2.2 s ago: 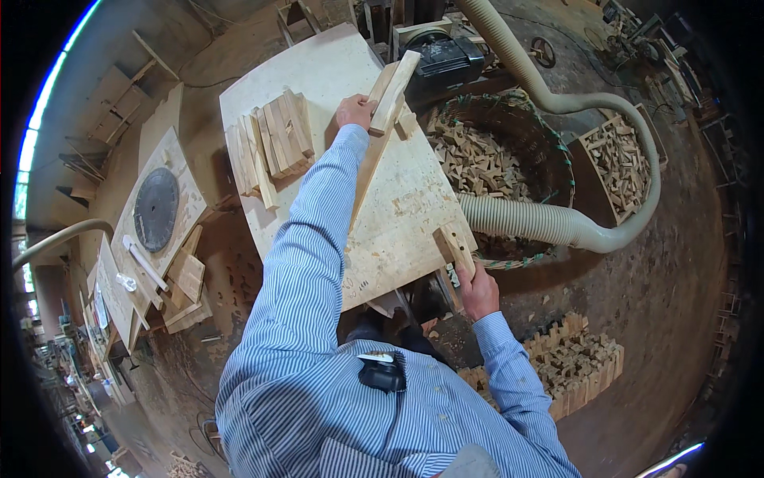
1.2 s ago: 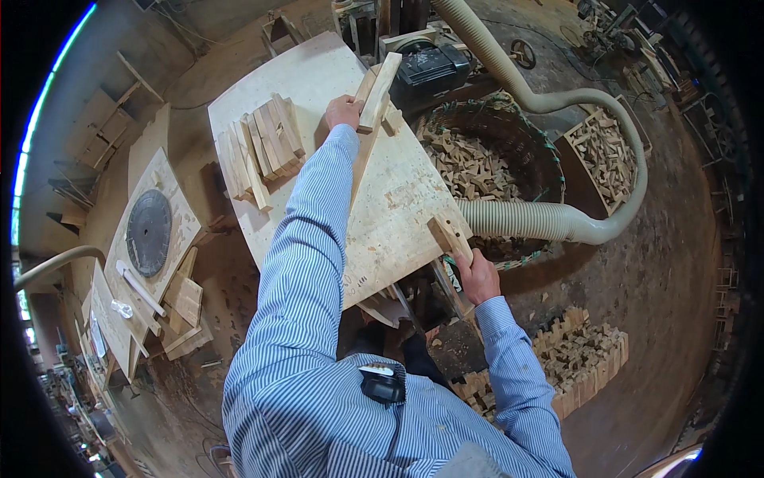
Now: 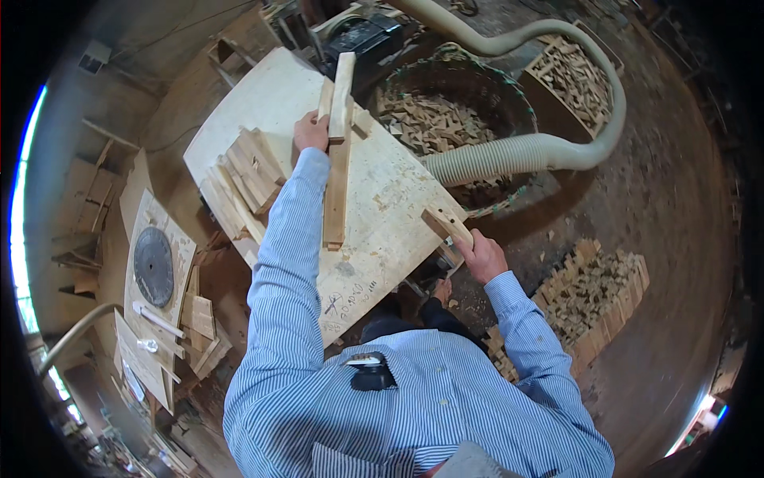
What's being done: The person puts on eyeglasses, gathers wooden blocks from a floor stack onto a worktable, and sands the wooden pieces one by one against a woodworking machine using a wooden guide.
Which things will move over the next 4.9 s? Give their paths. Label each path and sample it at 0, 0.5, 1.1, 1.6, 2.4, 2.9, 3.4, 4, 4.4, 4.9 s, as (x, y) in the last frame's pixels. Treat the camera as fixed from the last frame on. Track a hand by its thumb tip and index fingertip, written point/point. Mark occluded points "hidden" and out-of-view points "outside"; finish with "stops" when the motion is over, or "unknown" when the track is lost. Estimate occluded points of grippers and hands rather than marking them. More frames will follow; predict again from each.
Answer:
curved wooden slat with holes: (155, 333) (155, 333) (155, 333) (155, 333) (161, 342) (162, 337) (159, 343) (553, 248) (614, 270) (588, 254)
sliding plywood tabletop with handle: (328, 197) (348, 219) (330, 224) (321, 219) (351, 188) (355, 190) (329, 218) (373, 249) (376, 240) (360, 221)
left hand: (329, 118)/(321, 115) (338, 145)/(337, 145) (382, 298)/(365, 285) (255, 341)/(247, 341) (183, 348)/(190, 345) (184, 339)/(188, 337) (200, 365)/(196, 358) (473, 314)/(477, 299) (539, 304)/(536, 285) (528, 300)/(519, 282)
right hand: (459, 239)/(473, 245) (474, 264)/(486, 266) (478, 247)/(485, 253) (487, 239)/(493, 243) (518, 227)/(527, 225) (520, 226)/(530, 225) (495, 249)/(511, 243) (524, 300)/(521, 264) (576, 291)/(576, 280) (559, 286)/(556, 279)

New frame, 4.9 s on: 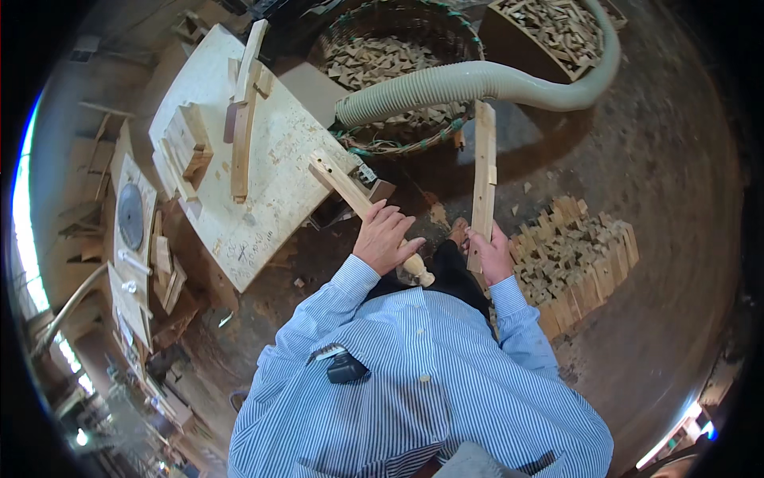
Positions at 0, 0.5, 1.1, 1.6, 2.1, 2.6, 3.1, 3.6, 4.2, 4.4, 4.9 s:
curved wooden slat with holes: (483, 185) (483, 171) (466, 110) (418, 84) (385, 53) (400, 18) (351, 29) (374, 45) (390, 24) (355, 39) (401, 56)
pile of triangular wood offcuts: (380, 63) (380, 63) (380, 63) (380, 63) (380, 63) (380, 63) (381, 75) (387, 82) (387, 76) (388, 83) (386, 84)
left hand: (421, 240)/(412, 218) (425, 230)/(410, 211) (442, 184)/(417, 170) (429, 110)/(420, 109) (397, 78)/(389, 79) (438, 61)/(402, 56) (345, 139)/(296, 135) (344, 151)/(301, 139) (339, 154)/(299, 141) (338, 150)/(298, 136) (336, 148)/(299, 132)
right hand: (473, 231)/(472, 222) (490, 232)/(490, 210) (483, 192)/(475, 164) (477, 151)/(467, 121) (499, 95)/(494, 81) (408, 45)/(398, 41) (346, 42)/(347, 43) (378, 65)/(376, 65) (396, 43)/(389, 50) (353, 52)/(349, 57) (413, 77)/(409, 77)

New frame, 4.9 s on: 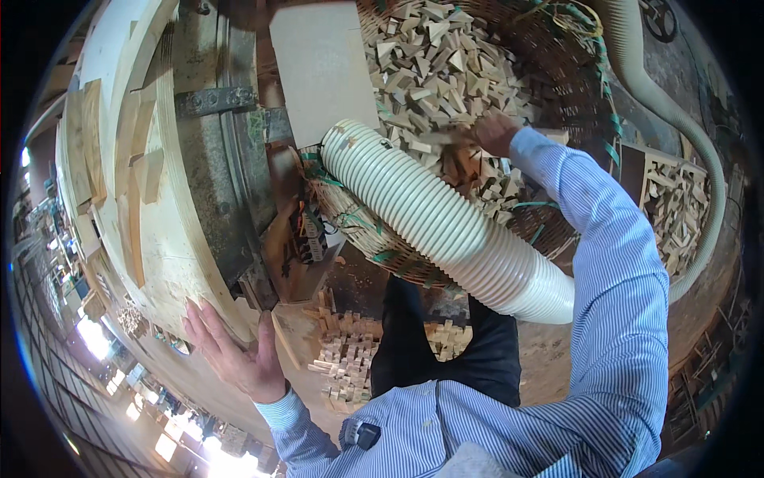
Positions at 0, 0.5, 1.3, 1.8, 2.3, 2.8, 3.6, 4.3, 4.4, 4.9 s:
curved wooden slat with holes: (489, 136) (496, 116) (431, 94) (507, 124) (448, 136) (537, 165) (553, 169) (479, 48) (485, 65) (517, 50)
right hand: (480, 140)/(476, 131) (495, 116)/(477, 109) (414, 67)/(421, 71) (507, 93)/(499, 100) (431, 113)/(430, 121) (527, 144)/(524, 144) (539, 171)/(533, 163) (456, 39)/(461, 43) (461, 62)/(463, 62) (485, 42)/(478, 39)

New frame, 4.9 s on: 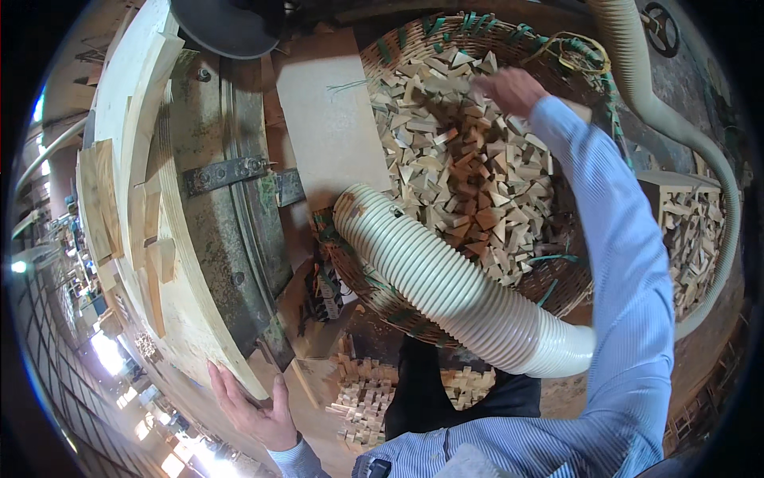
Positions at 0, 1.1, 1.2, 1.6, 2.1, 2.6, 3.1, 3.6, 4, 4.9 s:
curved wooden slat with holes: (525, 96) (495, 78) (493, 97) (563, 178) (504, 100) (580, 152) (502, 149) (517, 197) (452, 156) (467, 135)
right hand: (493, 90)/(485, 86) (476, 80)/(478, 79) (476, 97)/(479, 98) (544, 178)/(542, 175) (491, 97)/(487, 88) (569, 147)/(552, 138) (490, 154)/(478, 144) (523, 201)/(508, 190) (441, 164)/(426, 150) (458, 140)/(451, 129)

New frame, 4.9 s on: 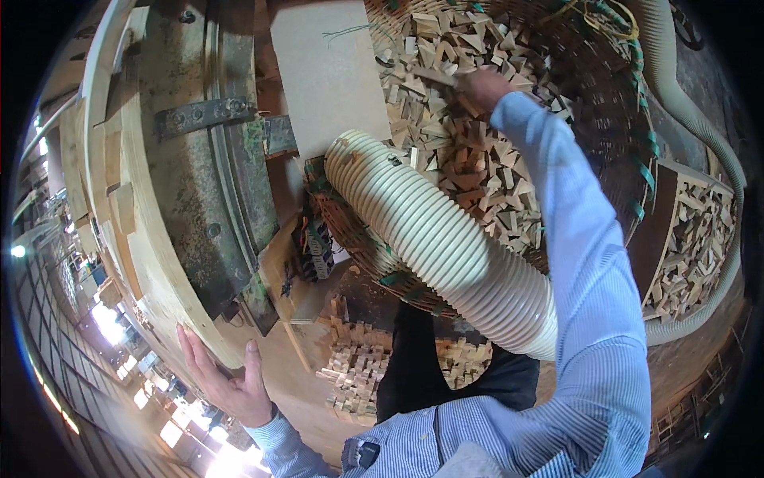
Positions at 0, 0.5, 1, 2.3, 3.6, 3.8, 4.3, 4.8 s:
curved wooden slat with holes: (477, 90) (505, 183) (476, 72) (518, 100) outside outside outside (197, 429)
sliding plywood tabletop with handle: (110, 197) (110, 197) (110, 197) (110, 197) (110, 197) (110, 197) (110, 197) (152, 188)
pile of triangular wood offcuts: (466, 125) (476, 106) (467, 123) (473, 128) (482, 117) stops
left hand: (245, 346)/(190, 327) (245, 346)/(190, 326) (247, 349)/(190, 330) (243, 343)/(191, 326) (267, 414)/(209, 386) outside/(355, 456) outside/(288, 472) (242, 414)/(235, 401)
right hand: (468, 93)/(460, 82) (490, 181)/(490, 175) (469, 82)/(462, 53) (512, 107)/(498, 92) (475, 438)/(491, 405) outside outside (273, 419)/(278, 389)

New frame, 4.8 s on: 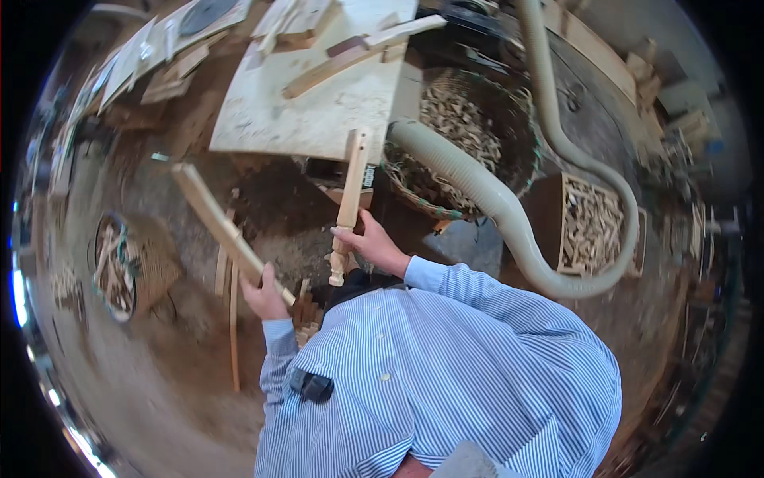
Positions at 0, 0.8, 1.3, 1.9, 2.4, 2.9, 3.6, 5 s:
curved wooden slat with holes: (229, 233) (228, 204) (210, 152) (179, 133) (163, 86) (163, 59) (165, 44) (165, 44)
sliding plywood tabletop with handle: (322, 72) (323, 69) (323, 71) (327, 69) (338, 77) (337, 75) (323, 67) (336, 68)
left hand: (270, 264)/(255, 261) (256, 237)/(244, 234) (235, 195)/(222, 186) (199, 160)/(191, 156) (177, 105)/(166, 105) (172, 74)/(164, 78) (203, 42)/(204, 36) (390, 27)/(391, 18)
right hand: (342, 232)/(350, 213) (342, 233)/(346, 226) (365, 239)/(354, 249) (367, 240)/(360, 243) (379, 262)/(387, 263) (387, 261)/(399, 273) (370, 245)/(378, 260) (359, 171)/(365, 186)

